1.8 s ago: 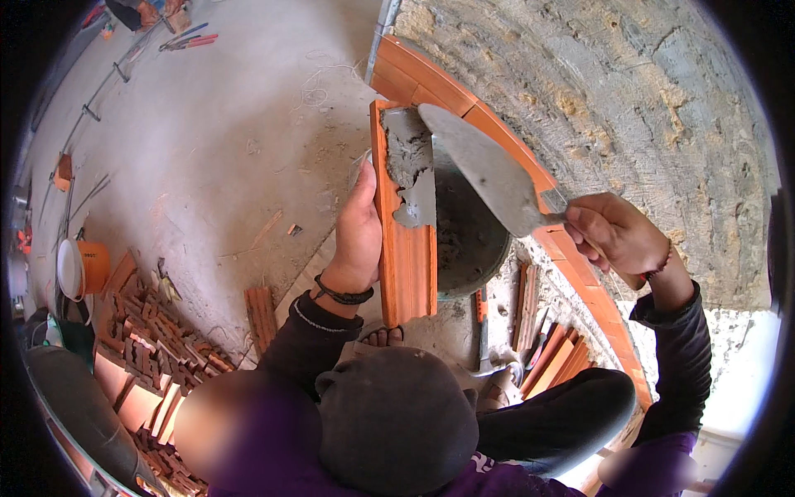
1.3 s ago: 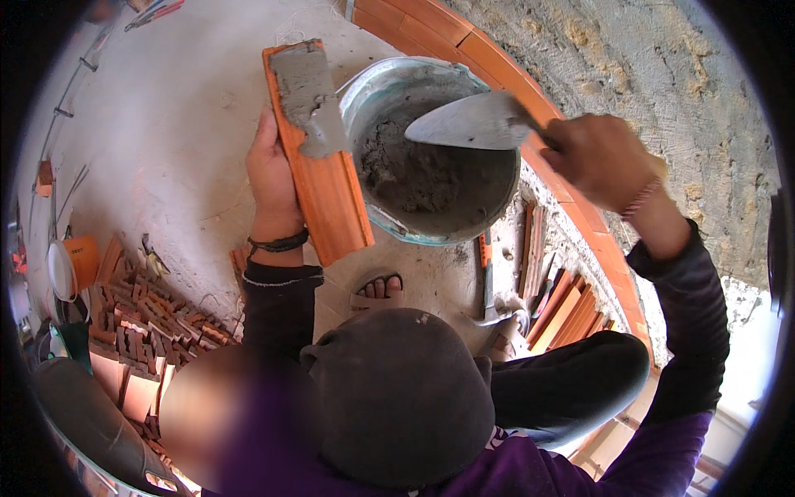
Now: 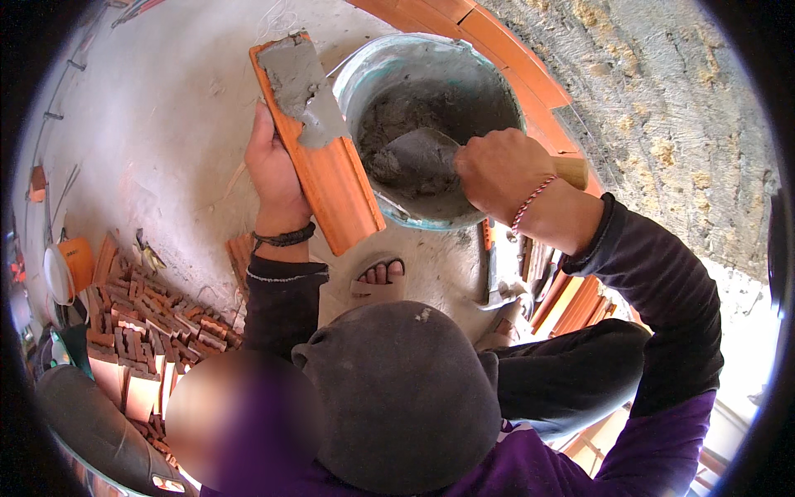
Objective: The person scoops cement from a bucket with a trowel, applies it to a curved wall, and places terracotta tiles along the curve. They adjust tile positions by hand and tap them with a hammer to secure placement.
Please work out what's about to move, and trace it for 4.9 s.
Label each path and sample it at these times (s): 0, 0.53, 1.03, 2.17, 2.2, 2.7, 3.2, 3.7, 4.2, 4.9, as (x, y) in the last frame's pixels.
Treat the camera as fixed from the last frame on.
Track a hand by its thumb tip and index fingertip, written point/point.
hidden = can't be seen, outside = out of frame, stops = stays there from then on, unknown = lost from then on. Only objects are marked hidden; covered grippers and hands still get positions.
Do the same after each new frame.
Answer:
terracotta tile: (318, 143) (328, 127) (450, 136) (342, 95) (341, 96) (378, 106) (373, 96) (359, 96) (353, 104) (354, 103)
wooden-handled trowel: (429, 159) (510, 110) (505, 146) (487, 192) (488, 188) (486, 84) (472, 103) (483, 198) (492, 172) (504, 179)
left hand: (262, 107)/(304, 82) (270, 77)/(312, 51) (388, 27)/(459, 22) (265, 50)/(329, 24) (265, 51)/(327, 25) (316, 41)/(381, 27) (303, 43)/(374, 27) (291, 51)/(350, 35) (285, 65)/(333, 43) (289, 56)/(349, 35)
right hand: (474, 176)/(482, 177) (567, 196)/(565, 189) (527, 187)/(527, 171) (588, 226)/(606, 225) (589, 224)/(607, 222) (594, 105)/(625, 107) (572, 141)/(588, 173) (575, 228)/(599, 237) (592, 195)/(617, 195) (589, 194)/(611, 197)

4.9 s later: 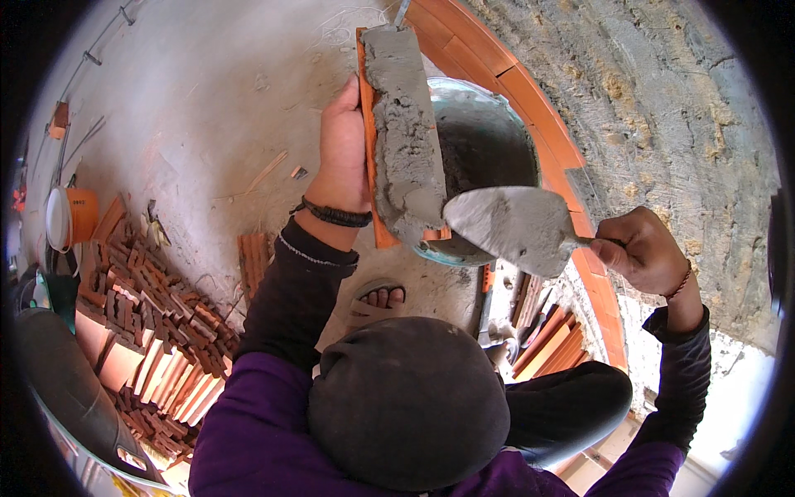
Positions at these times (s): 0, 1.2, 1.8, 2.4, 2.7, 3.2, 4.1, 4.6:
terracotta tile: (402, 134) (352, 145) (430, 145) (408, 130) (427, 148) (429, 140) (395, 135) (345, 137)
wooden-handled trowel: (519, 227) (460, 203) (521, 139) (544, 156) (527, 134) (529, 104) (505, 266) (496, 180)
left hand: (354, 76)/(412, 71) (314, 95)/(366, 89) (394, 69)/(440, 65) (360, 61)/(415, 55) (385, 66)/(442, 65) (385, 67)/(449, 71) (348, 78)/(392, 70) (303, 72)/(363, 57)
right hand: (591, 249)/(609, 254) (517, 215)/(528, 213) (551, 219)/(562, 202) (616, 248)/(622, 233) (630, 189)/(642, 183) (618, 161)/(623, 178) (602, 292)/(612, 296) (536, 176)/(545, 164)

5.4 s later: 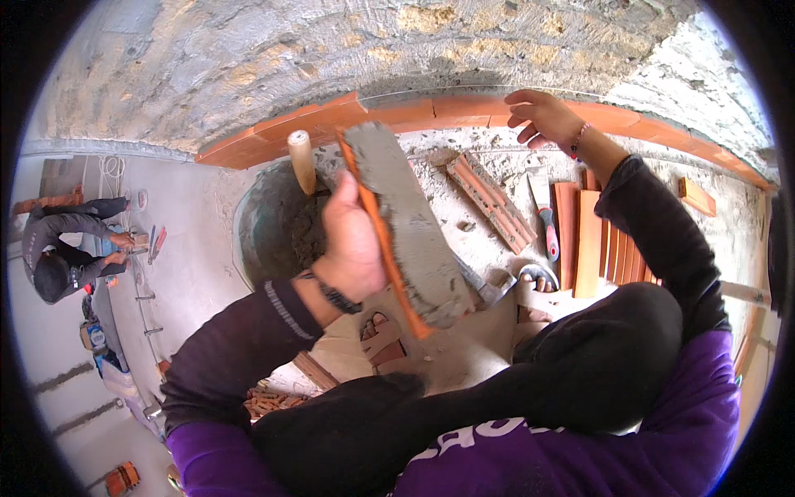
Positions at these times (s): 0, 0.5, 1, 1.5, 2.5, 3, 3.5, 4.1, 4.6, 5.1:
terracotta tile: (402, 224) (430, 139) (428, 114) (429, 102) (425, 101) (426, 98) stops
orange-handled claw hammer: (473, 278) (473, 278) (473, 278) (473, 278) (459, 271) (460, 270) (486, 214) (478, 206) (479, 192) (484, 189)
left hand: (341, 166)/(399, 160) (378, 132)/(396, 135) (377, 108)/(396, 117) (376, 95)/(400, 110) (388, 86)/(397, 100) (403, 84)/(401, 101) (404, 81)/(402, 101) (401, 83)/(417, 106) (398, 85)/(411, 110) (397, 89)/(352, 110)
right hand: (513, 108)/(507, 105) (539, 86)/(532, 76) (542, 92)/(537, 79) (523, 102)/(529, 85) (502, 309)/(479, 294) (503, 329)/(492, 321) (501, 309)/(499, 289) (500, 303)/(499, 284) (496, 291)/(497, 271) (504, 289)/(504, 268)

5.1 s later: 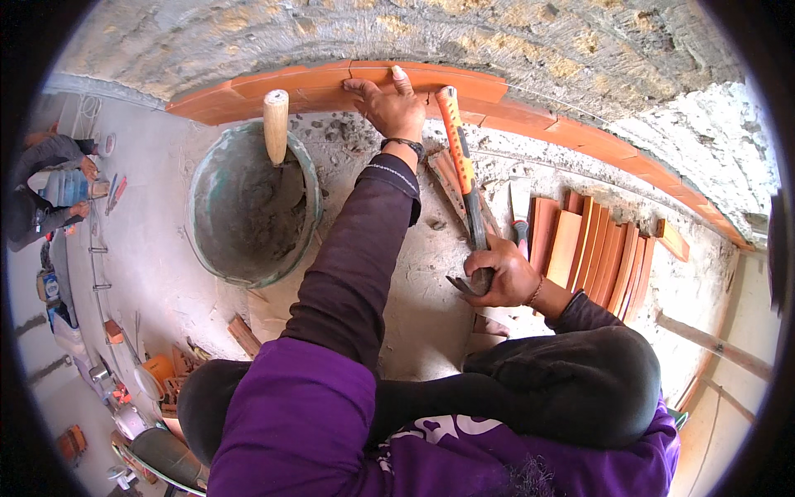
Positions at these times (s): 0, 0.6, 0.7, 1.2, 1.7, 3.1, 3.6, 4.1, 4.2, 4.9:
orange-handled claw hammer: (467, 189) (469, 189) (468, 187) (471, 191) (463, 186) (456, 204) (471, 192) (461, 184) stops
left hand: (397, 66)/(344, 79) (397, 68)/(343, 83) (396, 65)/(344, 81) (397, 71)/(354, 80) (382, 78)/(355, 81) (371, 76)/(351, 77) (376, 74)/(352, 79) unknown

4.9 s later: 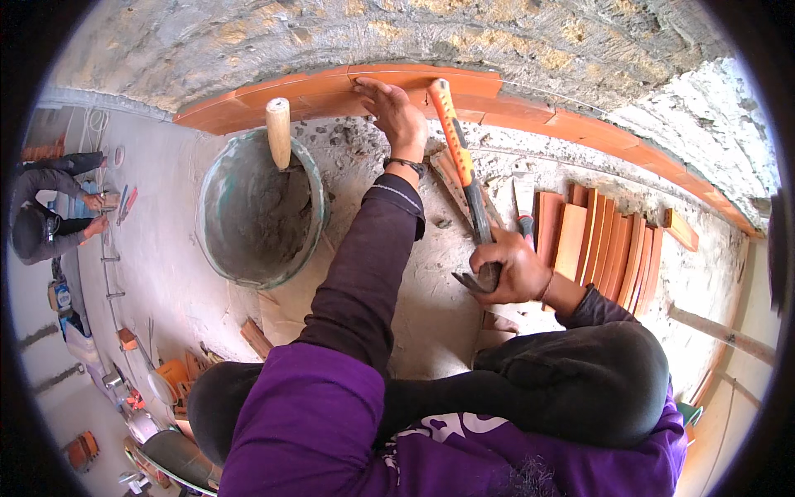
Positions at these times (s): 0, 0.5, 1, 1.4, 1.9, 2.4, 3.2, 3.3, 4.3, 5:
wooden-handled trowel: (286, 174) (286, 174) (286, 174) (286, 174) (286, 174) (286, 174) (286, 174) (286, 174) (274, 193) (310, 163)
orange-handled claw hammer: (466, 180) (471, 183) (474, 187) (483, 188) (481, 188) (480, 186) (470, 205) (466, 214) (366, 264) (366, 264)
left hand: (386, 81)/(357, 77) (390, 83)/(360, 76) (428, 94)/(401, 74) (431, 90)/(400, 73) (436, 100)/(400, 75) (429, 97)/(396, 81) (403, 88)/(386, 79) (394, 87)/(388, 80) (191, 392)/(241, 395) (200, 238)/(212, 226)
right hand: (479, 292)/(484, 273) (479, 292)/(483, 271) (483, 294)/(488, 275) (486, 295)/(493, 277) (488, 300)/(494, 279) (488, 296)/(490, 276) (485, 307)/(482, 288) (484, 312)/(481, 292) (277, 120)/(253, 104) (377, 154)/(358, 131)

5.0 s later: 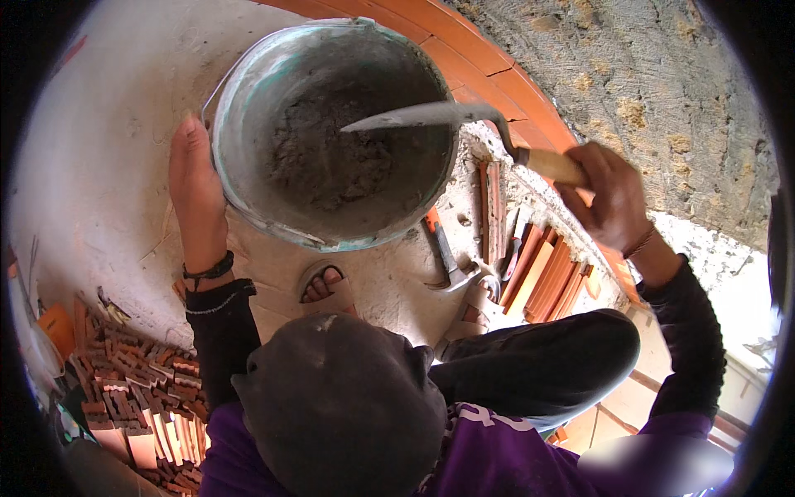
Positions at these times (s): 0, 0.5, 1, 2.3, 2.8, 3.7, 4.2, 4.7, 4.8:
wooden-handled trowel: (435, 116) (488, 207) (482, 152) (457, 217) (453, 206) (539, 197) (516, 189) (528, 106) (520, 152)
teal cement bucket: (333, 134) (340, 133) (336, 134) (370, 130) (375, 130) (367, 131) (376, 133) (386, 128) (382, 129)
left hand: (192, 125)/(209, 113) (202, 115)/(226, 109) (203, 121)/(226, 112) (246, 105)/(279, 98) (251, 103)/(284, 98) (237, 112)/(266, 104) (248, 98)/(276, 93) (271, 72)/(290, 71) (268, 74)/(287, 71)
right hand: (562, 182)/(569, 159) (546, 230)/(542, 213) (546, 237)/(544, 224) (544, 272)/(546, 262) (545, 259)/(548, 244) (575, 235)/(577, 223) (566, 222)/(576, 237) (583, 157)/(594, 155) (578, 185)/(590, 182)

